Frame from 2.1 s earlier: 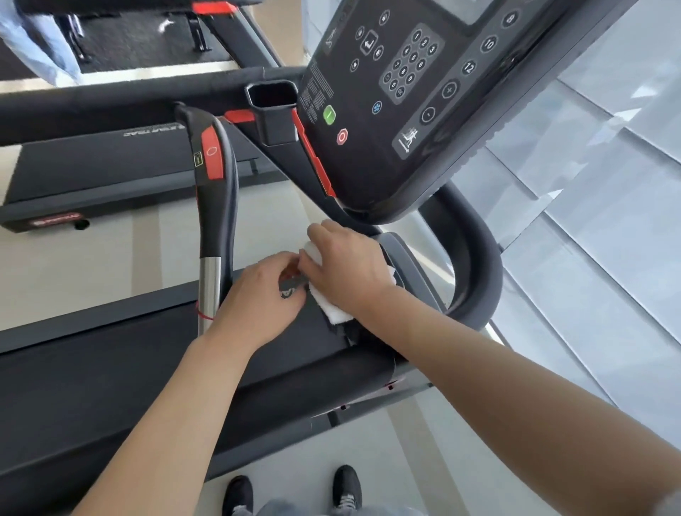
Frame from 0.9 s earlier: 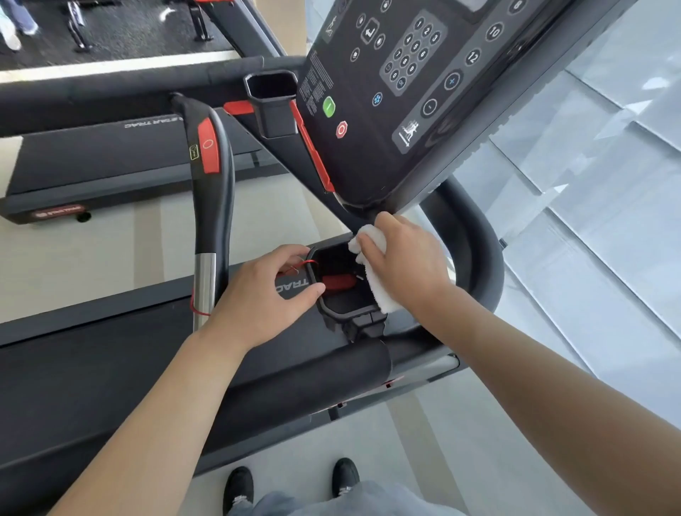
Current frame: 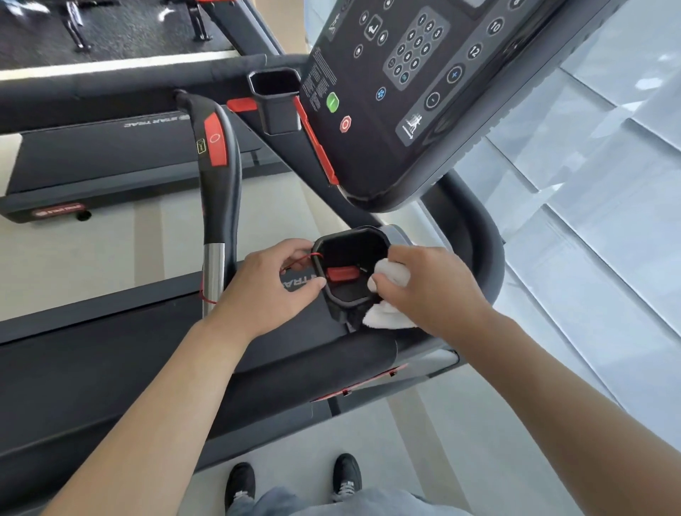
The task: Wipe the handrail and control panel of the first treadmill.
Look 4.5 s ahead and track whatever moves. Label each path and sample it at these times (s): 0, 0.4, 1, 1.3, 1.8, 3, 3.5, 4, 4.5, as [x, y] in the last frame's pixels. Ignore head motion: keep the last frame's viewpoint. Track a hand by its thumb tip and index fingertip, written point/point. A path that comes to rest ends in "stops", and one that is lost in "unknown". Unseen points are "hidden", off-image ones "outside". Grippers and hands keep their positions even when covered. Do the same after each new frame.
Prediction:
white cleaning cloth: [388, 287] [362, 295] [367, 320] [357, 338] [100, 423] [108, 413] [188, 290] [199, 232] [197, 183]
left hand: [321, 282]/[321, 248] [319, 281]/[317, 247] [262, 347]/[260, 308] [226, 374]/[245, 365] [35, 447]/[68, 436] [63, 406]/[71, 428] [163, 294]/[178, 278] [201, 278]/[208, 265] [205, 281]/[211, 262]
right hand: [378, 275]/[400, 283] [352, 245]/[368, 257] [364, 313]/[398, 331] [355, 328]/[392, 354] [92, 416]/[118, 419] [103, 392]/[137, 408] [176, 278]/[213, 291] [189, 221]/[212, 225] [194, 177]/[212, 182]

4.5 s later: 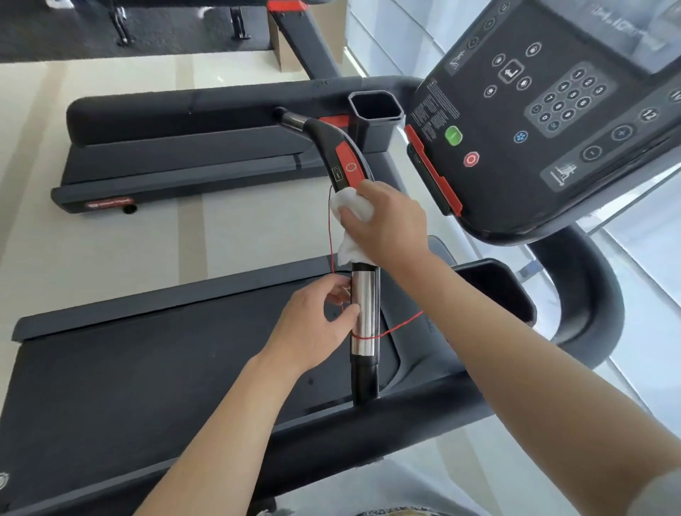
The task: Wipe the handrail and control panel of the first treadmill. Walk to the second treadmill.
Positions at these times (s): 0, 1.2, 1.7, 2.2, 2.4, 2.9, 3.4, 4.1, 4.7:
white cleaning cloth: [352, 216] [367, 228] [355, 338] [357, 328] [367, 365] [287, 454] outside outside outside
left hand: [354, 306]/[357, 289] [369, 307]/[357, 302] [349, 379]/[345, 348] [315, 375]/[318, 368] [299, 385]/[306, 387] [242, 443]/[251, 458] outside outside unknown
right hand: [349, 210]/[369, 216] [373, 211]/[386, 221] [353, 339]/[370, 335] [344, 317]/[363, 309] [353, 354]/[370, 343] [275, 454]/[306, 442] [42, 499]/[62, 513] outside outside

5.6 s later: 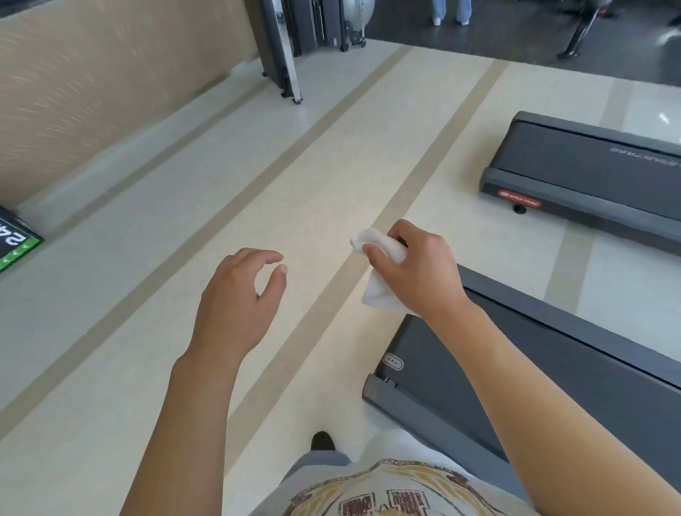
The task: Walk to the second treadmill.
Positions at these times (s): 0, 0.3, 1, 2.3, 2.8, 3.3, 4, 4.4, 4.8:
white cleaning cloth: [380, 264] [310, 245] [345, 153] [455, 58] [480, 35] [553, 37] [677, 28] outside outside
left hand: [277, 267]/[281, 260] [201, 247]/[208, 239] [259, 152]/[263, 149] [409, 31]/[413, 34] [438, 11]/[443, 17] [515, 5]/[519, 10] [643, 2]/[649, 7] outside outside
right hand: [373, 245]/[389, 255] [305, 228]/[320, 237] [340, 138]/[352, 146] [457, 48]/[463, 53] [484, 27]/[487, 31] [558, 27]/[561, 36] [678, 23]/[677, 32] outside outside

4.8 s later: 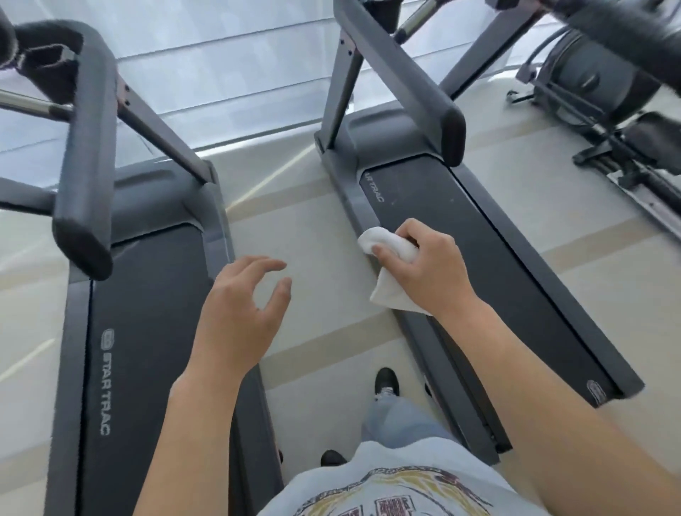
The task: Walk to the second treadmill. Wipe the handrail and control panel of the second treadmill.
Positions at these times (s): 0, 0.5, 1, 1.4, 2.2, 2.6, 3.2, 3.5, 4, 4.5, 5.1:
white cleaning cloth: [389, 264] [438, 147] [464, 99] [445, 100] [397, 59] [448, 104] [433, 102] [458, 129] [451, 115] [460, 118] [419, 69]
left hand: [284, 282]/[285, 269] [357, 158]/[357, 155] [401, 96]/[403, 97] [404, 73]/[410, 71] [389, 56]/[396, 47] [410, 83]/[420, 73] [420, 100]/[435, 83] [441, 115]/[455, 103] [429, 110]/[447, 95] [434, 100]/[447, 98] [408, 80]/[413, 78]
right hand: [377, 244]/[398, 251] [432, 133]/[446, 143] [463, 85]/[473, 95] [447, 86]/[457, 94] [407, 42]/[412, 50] [458, 92]/[460, 104] [445, 79]/[445, 91] [470, 113]/[470, 128] [448, 93]/[451, 103] [480, 106]/[469, 124] [429, 58]/[432, 68]

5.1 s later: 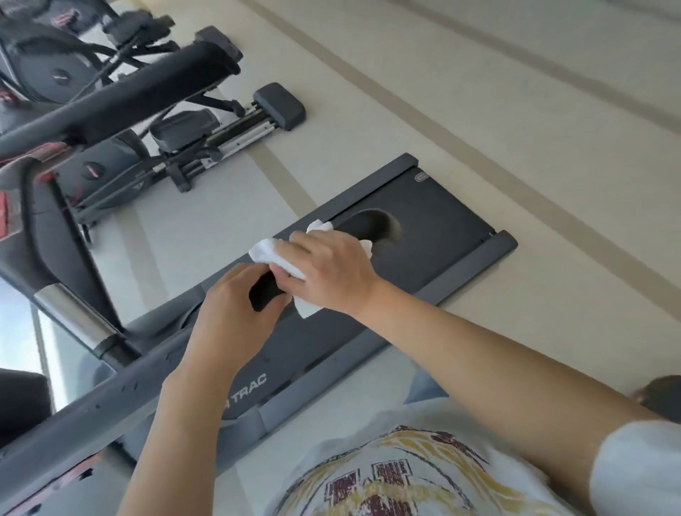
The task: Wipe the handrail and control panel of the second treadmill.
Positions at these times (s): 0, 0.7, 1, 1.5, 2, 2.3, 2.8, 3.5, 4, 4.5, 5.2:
white cleaning cloth: [287, 268] [289, 267] [306, 257] [206, 328] [203, 328] [143, 372] [229, 312] [310, 253] [245, 299] [333, 239] [348, 232]
left hand: [280, 294]/[281, 286] [261, 309]/[240, 287] [256, 320]/[230, 302] [197, 372]/[158, 357] [158, 388]/[131, 376] [149, 401]/[128, 376] [158, 385]/[131, 376] [245, 307]/[228, 296] [242, 306]/[230, 297] [278, 258]/[279, 265] [256, 269]/[273, 292]
right hand: [283, 249]/[286, 248] [274, 271]/[284, 255] [307, 256]/[314, 240] [192, 325]/[191, 308] [194, 315]/[213, 304] [120, 357]/[140, 344] [218, 290]/[231, 287] [301, 238]/[319, 234] [223, 276]/[242, 286] [310, 220]/[324, 230] [323, 211]/[341, 219]

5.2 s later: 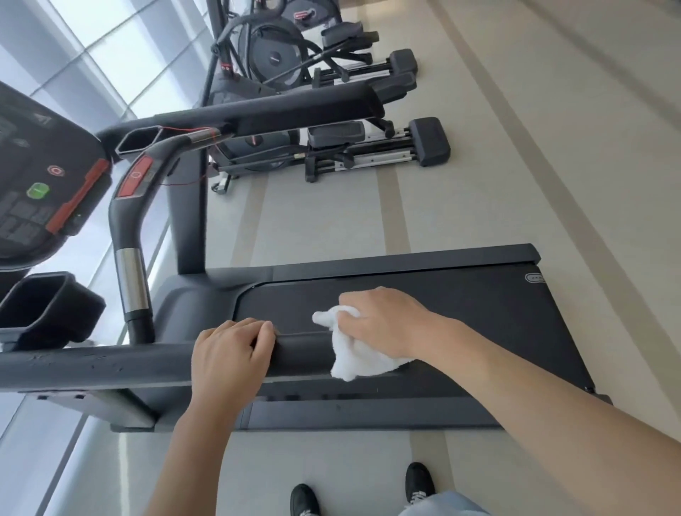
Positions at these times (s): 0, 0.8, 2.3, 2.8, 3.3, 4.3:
white cleaning cloth: [353, 347] [303, 354] [304, 377] [297, 346] [242, 345] [212, 349]
left hand: [258, 328]/[266, 353] [264, 331]/[258, 359] [279, 354]/[279, 359] [270, 348]/[282, 353] [200, 349]/[217, 347] [202, 369]/[194, 336]
right hand: [342, 312]/[355, 330] [298, 318]/[313, 330] [311, 376]/[315, 384] [300, 351]/[311, 361] [236, 314]/[257, 330] [194, 321]/[209, 335]

